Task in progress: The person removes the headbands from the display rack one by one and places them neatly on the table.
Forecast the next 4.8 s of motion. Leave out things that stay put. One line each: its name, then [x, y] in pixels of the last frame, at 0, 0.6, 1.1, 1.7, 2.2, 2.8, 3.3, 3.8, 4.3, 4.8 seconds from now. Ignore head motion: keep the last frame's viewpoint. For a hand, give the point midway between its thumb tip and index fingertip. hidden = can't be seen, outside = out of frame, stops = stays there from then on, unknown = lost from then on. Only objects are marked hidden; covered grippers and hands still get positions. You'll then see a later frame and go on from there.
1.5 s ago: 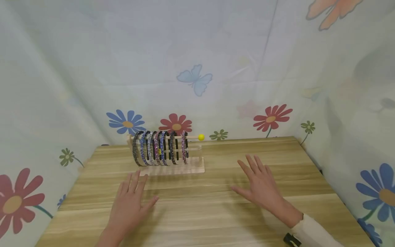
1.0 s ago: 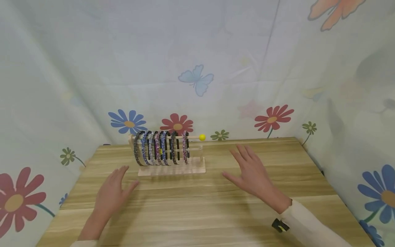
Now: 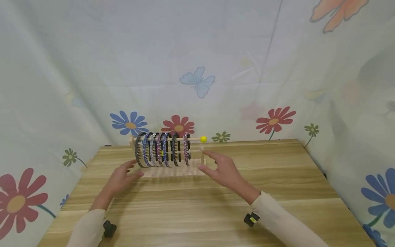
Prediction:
pink beaded headband: [187, 149] [187, 149] [187, 149] [187, 148] [188, 147] [191, 145] [192, 139] [195, 134] [199, 131] [206, 126]
right hand: [196, 158] [190, 161] [183, 158] [182, 157] [182, 157] [187, 154] [188, 151] [191, 146] [195, 143] [201, 138]

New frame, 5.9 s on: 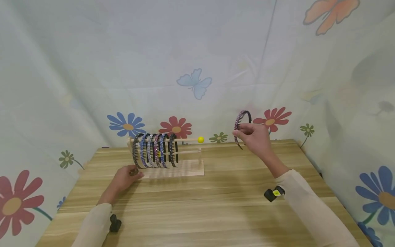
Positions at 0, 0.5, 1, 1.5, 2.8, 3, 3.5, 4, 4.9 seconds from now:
pink beaded headband: [241, 124] [258, 129] [274, 139] [284, 146] [291, 160] [291, 160] stops
right hand: [230, 129] [247, 129] [261, 135] [268, 142] [272, 155] [272, 156] [272, 156] [268, 144] [225, 139]

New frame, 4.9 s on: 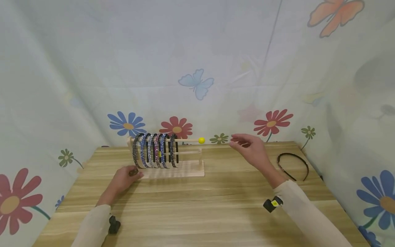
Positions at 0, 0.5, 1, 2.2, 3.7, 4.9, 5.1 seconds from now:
dark gray beaded headband: [173, 150] [173, 150] [173, 150] [173, 148] [185, 137] [205, 128] [211, 128]
right hand: [226, 140] [199, 146] [178, 154] [169, 156] [182, 144] [201, 132] [205, 132]

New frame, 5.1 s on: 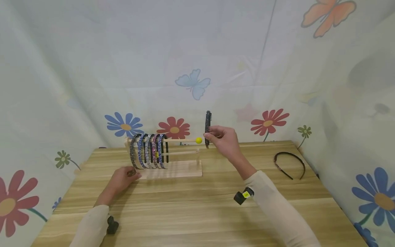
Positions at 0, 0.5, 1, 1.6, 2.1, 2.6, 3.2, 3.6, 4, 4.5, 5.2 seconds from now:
dark gray beaded headband: [208, 128] [223, 134] [236, 142] [249, 152] [256, 158] [258, 160] stops
right hand: [202, 132] [213, 135] [223, 142] [234, 149] [238, 153] [239, 155] [239, 155] [240, 155] [236, 148] [222, 140] [189, 144]

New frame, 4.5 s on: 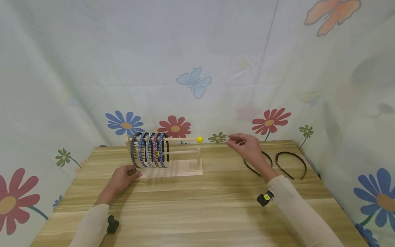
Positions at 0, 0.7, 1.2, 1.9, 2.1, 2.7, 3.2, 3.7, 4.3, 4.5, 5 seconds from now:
blue beaded headband: [162, 150] [162, 150] [162, 150] [162, 150] [161, 148] [166, 146] [172, 141] [175, 136] [182, 132] [187, 129] [198, 128]
right hand: [223, 139] [190, 144] [171, 153] [159, 155] [158, 155] [161, 153] [168, 148] [172, 143] [179, 138] [183, 136] [192, 133]

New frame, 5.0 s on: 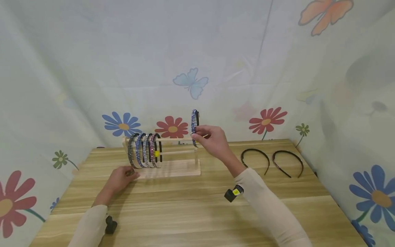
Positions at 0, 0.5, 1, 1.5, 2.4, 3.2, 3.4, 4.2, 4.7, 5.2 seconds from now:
blue beaded headband: [195, 128] [205, 130] [213, 138] [219, 147] [224, 155] [225, 159] [225, 160] stops
right hand: [189, 132] [199, 134] [204, 138] [207, 146] [207, 151] [207, 156] [206, 156] [206, 157] [207, 155] [206, 150]

